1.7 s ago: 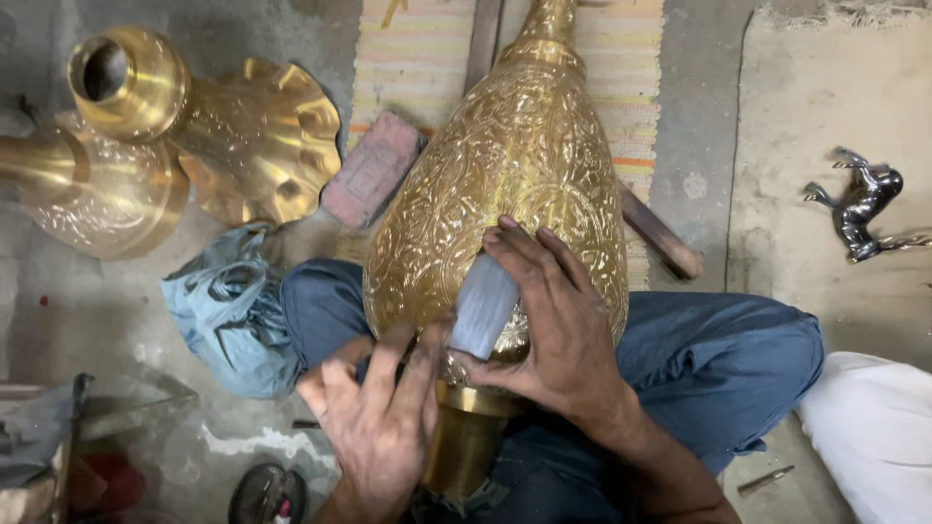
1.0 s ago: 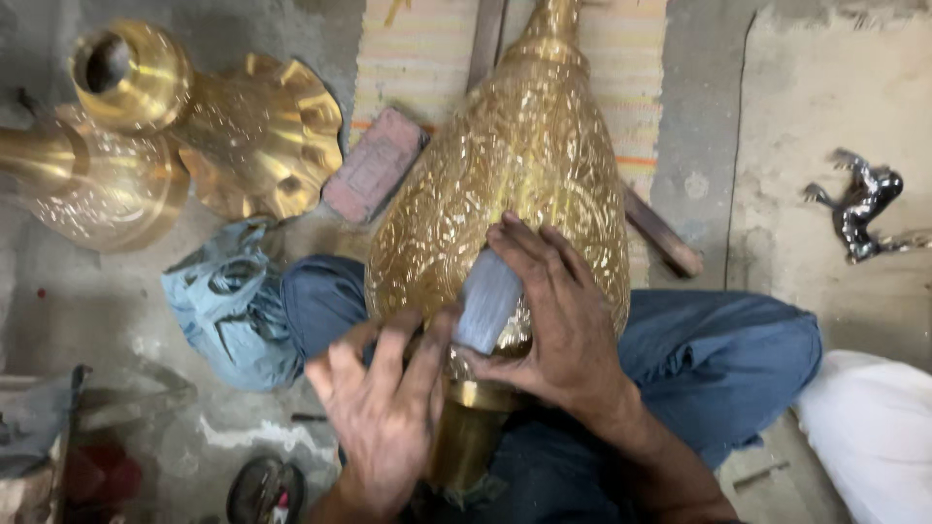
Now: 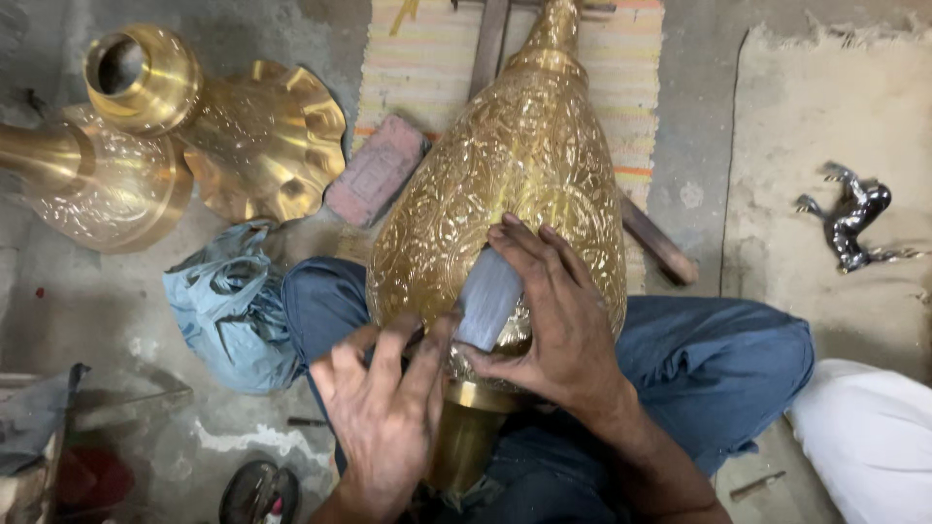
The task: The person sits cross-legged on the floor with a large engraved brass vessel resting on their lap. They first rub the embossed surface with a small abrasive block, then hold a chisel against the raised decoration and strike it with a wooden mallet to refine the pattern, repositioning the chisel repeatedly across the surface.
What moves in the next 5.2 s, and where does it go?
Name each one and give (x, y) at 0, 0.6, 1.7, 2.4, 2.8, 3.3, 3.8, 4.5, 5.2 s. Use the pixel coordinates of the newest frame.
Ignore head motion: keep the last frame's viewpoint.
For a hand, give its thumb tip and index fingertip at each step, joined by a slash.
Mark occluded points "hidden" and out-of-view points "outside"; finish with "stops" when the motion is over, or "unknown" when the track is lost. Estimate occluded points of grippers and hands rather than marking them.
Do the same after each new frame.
small steel chisel: (421, 332) (425, 314) (416, 325) (415, 327) (419, 318) (433, 286) (417, 334) (416, 282) (477, 234)
left hand: (444, 341)/(451, 295) (443, 338)/(453, 290) (443, 332)/(451, 289) (438, 343)/(446, 294) (444, 333)/(452, 284) (449, 323)/(463, 272) (444, 341)/(453, 292) (456, 294)/(454, 271) (511, 238)/(514, 222)
right hand: (461, 350)/(500, 235) (462, 351)/(497, 235) (460, 348)/(494, 236) (459, 348)/(496, 236) (459, 351)/(496, 236) (464, 353)/(495, 235) (457, 352)/(494, 237) (455, 356)/(546, 206) (542, 241)/(547, 213)

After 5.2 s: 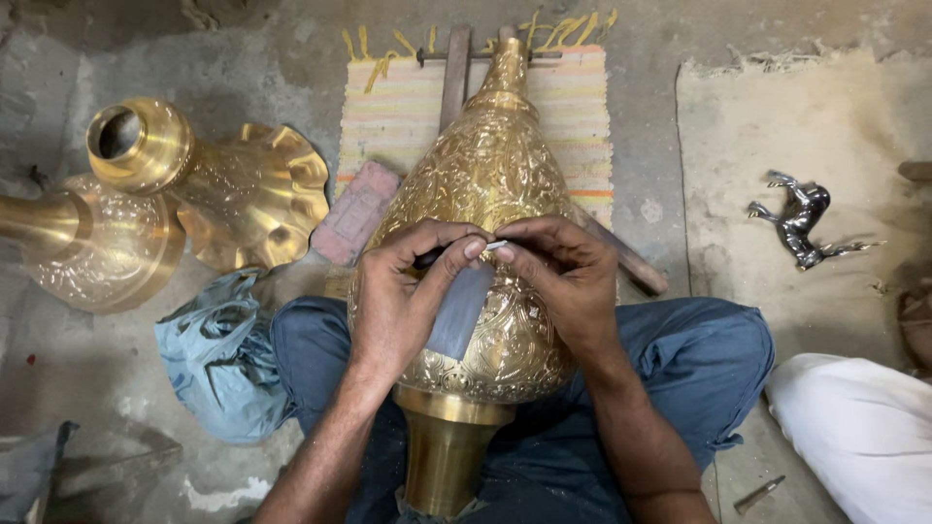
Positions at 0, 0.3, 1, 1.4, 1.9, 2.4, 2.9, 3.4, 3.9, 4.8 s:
small steel chisel: (444, 253) (449, 245) (450, 248) (408, 287) (407, 322) (411, 319) hidden hidden hidden hidden
left hand: (473, 252)/(475, 239) (478, 247)/(477, 234) (473, 255)/(472, 241) (417, 296)/(423, 273) (431, 340)/(429, 292) (437, 349)/(434, 305) (434, 340)/(430, 294) (441, 351)/(439, 320) (439, 341)/(434, 309) (441, 347)/(437, 305)
right hand: (505, 256)/(506, 230) (505, 252)/(505, 233) (505, 258)/(507, 238) (517, 264)/(520, 252) (444, 374)/(463, 247) (446, 368)/(461, 247) (444, 373)/(461, 250) (453, 369)/(461, 250) stops

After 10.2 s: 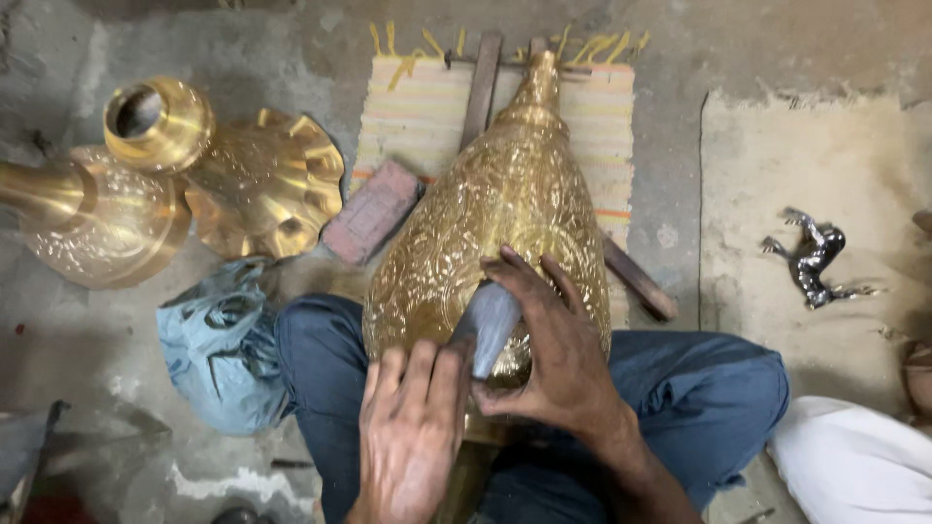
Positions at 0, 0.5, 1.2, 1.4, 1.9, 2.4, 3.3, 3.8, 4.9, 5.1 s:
grey sharpening stone: (489, 329) (502, 317) (484, 328) (485, 331) (481, 333) (489, 330) (479, 334) (491, 322) (333, 249) (360, 256)
left hand: (463, 364)/(465, 320) (473, 369)/(478, 320) (455, 379)/(467, 331) (451, 370)/(466, 323) (457, 364)/(469, 317) (452, 370)/(462, 333) (455, 360)/(461, 328) (465, 360)/(478, 319) (351, 265)/(301, 243) (380, 260)/(342, 237)
right hand: (474, 383)/(493, 268) (464, 406)/(494, 268) (470, 391)/(493, 268) (464, 391)/(492, 268) (463, 394)/(495, 272) (461, 395)/(494, 268) (461, 391)/(495, 266) (466, 397)/(497, 266) outside outside

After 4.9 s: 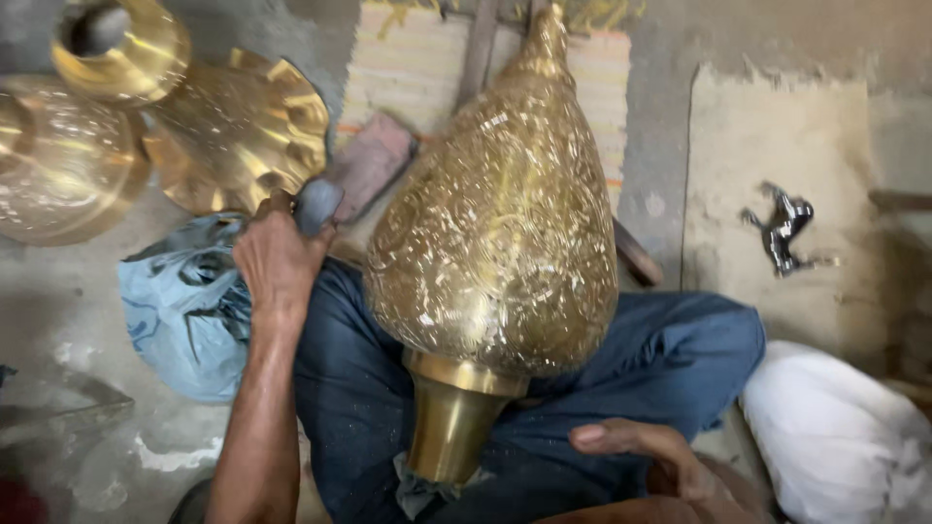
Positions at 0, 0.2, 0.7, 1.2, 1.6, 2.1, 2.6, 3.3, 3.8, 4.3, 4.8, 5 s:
grey sharpening stone: (317, 205) (345, 215) (350, 195) (346, 193) (354, 187) stops
small steel chisel: hidden hidden hidden (323, 237) (441, 278) (425, 257) (491, 232) (497, 243) (499, 253) (498, 248) stops
wooden mallet stick: (629, 249) (629, 249) (629, 249) (629, 249) (620, 246) (670, 243) (621, 249) (609, 155) (629, 158) (633, 160) (622, 154) (627, 160)
left hand: (342, 220)/(288, 193) (372, 217)/(331, 190) (382, 190)/(337, 160) (352, 206)/(344, 194) (460, 292)/(458, 276) (442, 266)/(426, 238) (508, 254)/(497, 220) (510, 264)/(493, 231) stops
right hand: outside/(567, 509) outside outside/(528, 502) (601, 188)/(622, 156) (595, 208)/(611, 183) (630, 226)/(678, 200) (624, 286)/(647, 227) (617, 191)/(599, 127) (622, 183)/(624, 143) (630, 184)/(629, 138) (635, 187)/(636, 149) (643, 193)/(639, 145)

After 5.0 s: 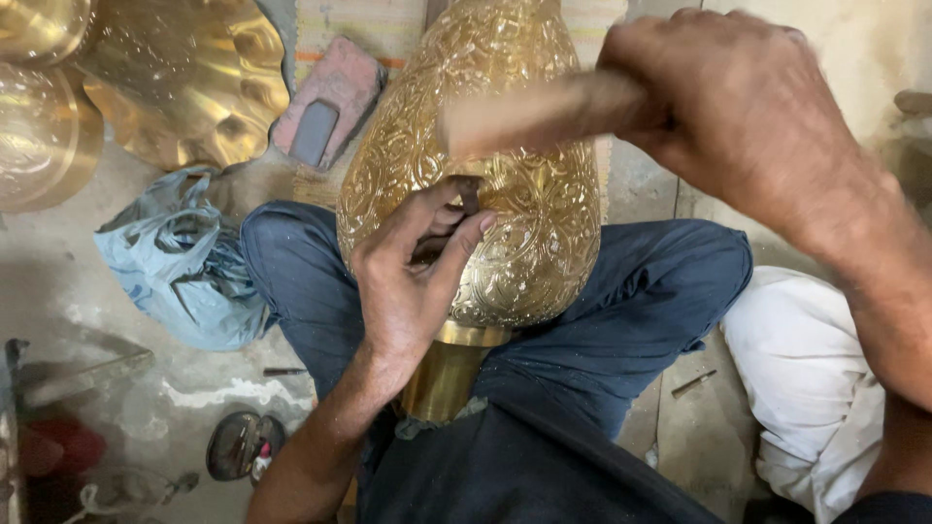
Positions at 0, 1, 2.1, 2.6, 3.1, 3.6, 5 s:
small steel chisel: (469, 198) (469, 200) (464, 194) (468, 203) (465, 199) (467, 212) (456, 228)
wooden mallet stick: (609, 100) (587, 97) (601, 103) (605, 95) (599, 102) (594, 133) (597, 136)
left hand: (483, 223)/(461, 185) (482, 223)/(462, 185) (483, 222)/(460, 180) (480, 226)/(458, 187) (480, 223)/(457, 184) (481, 228)/(460, 193) (475, 239)/(446, 206)
right hand: (630, 132)/(627, 74) (610, 136)/(619, 88) (612, 133)/(624, 92) (605, 144)/(613, 99) (605, 143)/(618, 93) (617, 148)/(624, 95) (597, 163)/(581, 95)

